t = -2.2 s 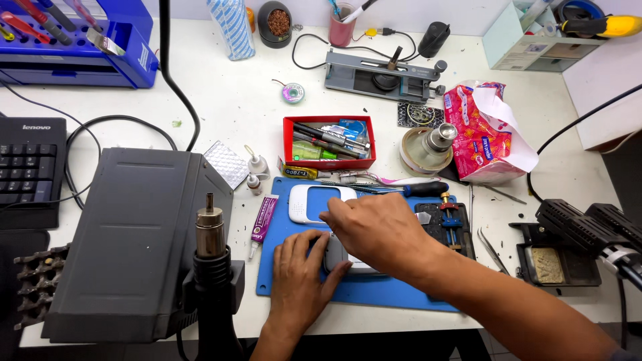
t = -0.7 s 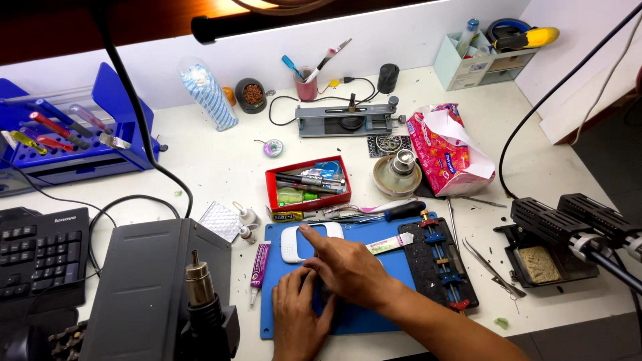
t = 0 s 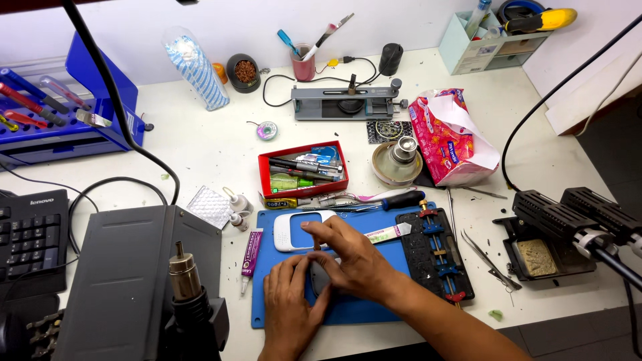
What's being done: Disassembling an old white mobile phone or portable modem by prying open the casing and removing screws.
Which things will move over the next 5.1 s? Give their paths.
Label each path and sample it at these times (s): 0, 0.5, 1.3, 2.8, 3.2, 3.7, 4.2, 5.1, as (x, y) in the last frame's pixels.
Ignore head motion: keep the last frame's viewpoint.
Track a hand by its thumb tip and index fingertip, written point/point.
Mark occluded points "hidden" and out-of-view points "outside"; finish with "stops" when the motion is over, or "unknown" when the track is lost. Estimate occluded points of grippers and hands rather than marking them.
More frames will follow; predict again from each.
grey and white phone body: (323, 278) (325, 279) (327, 276) (335, 275) (344, 275) (346, 276) (349, 274) (316, 274)
gold precision screwdriver: (317, 243) (320, 250) (319, 244) (326, 235) (339, 228) (346, 226) (365, 208) (373, 215)
left hand: (330, 283)/(312, 258) (331, 283)/(314, 256) (332, 283)/(314, 257) (334, 283)/(312, 254) (319, 268)/(319, 263) (333, 260)/(326, 252) (352, 299)/(332, 255) (304, 276)/(274, 241)
right hand: (317, 255)/(303, 226) (315, 254)/(307, 241) (316, 253)/(308, 235) (323, 245)/(322, 212) (334, 233)/(344, 196) (340, 230)/(353, 196) (359, 212)/(372, 182) (363, 212)/(380, 200)

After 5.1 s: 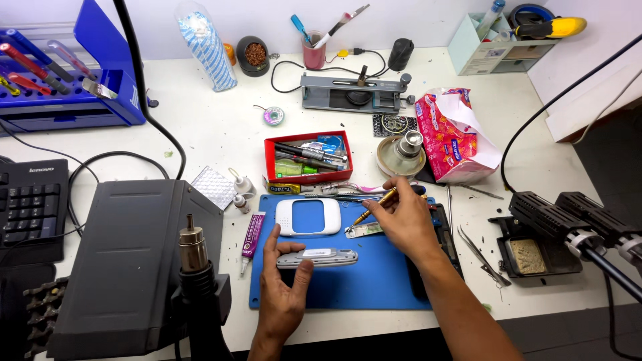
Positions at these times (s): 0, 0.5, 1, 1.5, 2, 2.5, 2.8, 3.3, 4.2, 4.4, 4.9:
grey and white phone body: (318, 258) (316, 254) (315, 250) (315, 242) (312, 245) (315, 246) (315, 247) (318, 245) (311, 244) (311, 244) (328, 251)
gold precision screwdriver: (375, 206) (376, 221) (370, 214) stops
left hand: (306, 259)/(278, 224) (301, 255)/(264, 220) (304, 247)/(284, 223) (330, 258)/(274, 220) (329, 264)/(272, 221) (328, 264)/(282, 216) (335, 267)/(284, 217) (343, 273)/(289, 219) (326, 265)/(279, 219) (328, 264)/(280, 219) (340, 274)/(303, 225)
right hand: (366, 202)/(383, 191) (372, 215)/(389, 204) (352, 265)/(337, 251) (346, 263)/(336, 250) (343, 269)/(333, 258) (348, 277)/(336, 262) (349, 277)/(335, 260) (348, 277)/(339, 258) (342, 281)/(335, 267) (345, 280)/(337, 267) (342, 285)/(338, 248)

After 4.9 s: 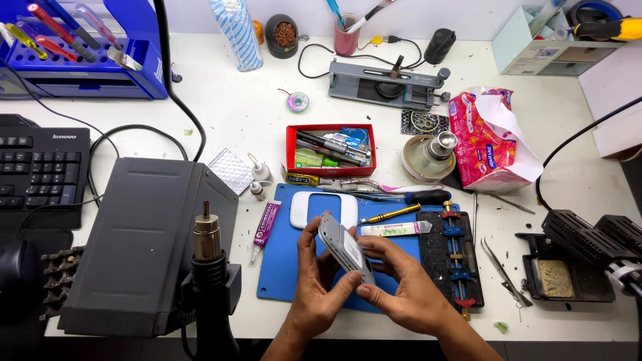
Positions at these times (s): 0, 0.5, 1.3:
grey and white phone body: (345, 249) (362, 250) (376, 255)
left hand: (357, 274)/(322, 219) (364, 263)/(355, 219) (374, 276)/(367, 227)
right hand: (357, 286)/(356, 246) (361, 288)/(360, 226) (370, 288)/(369, 226)

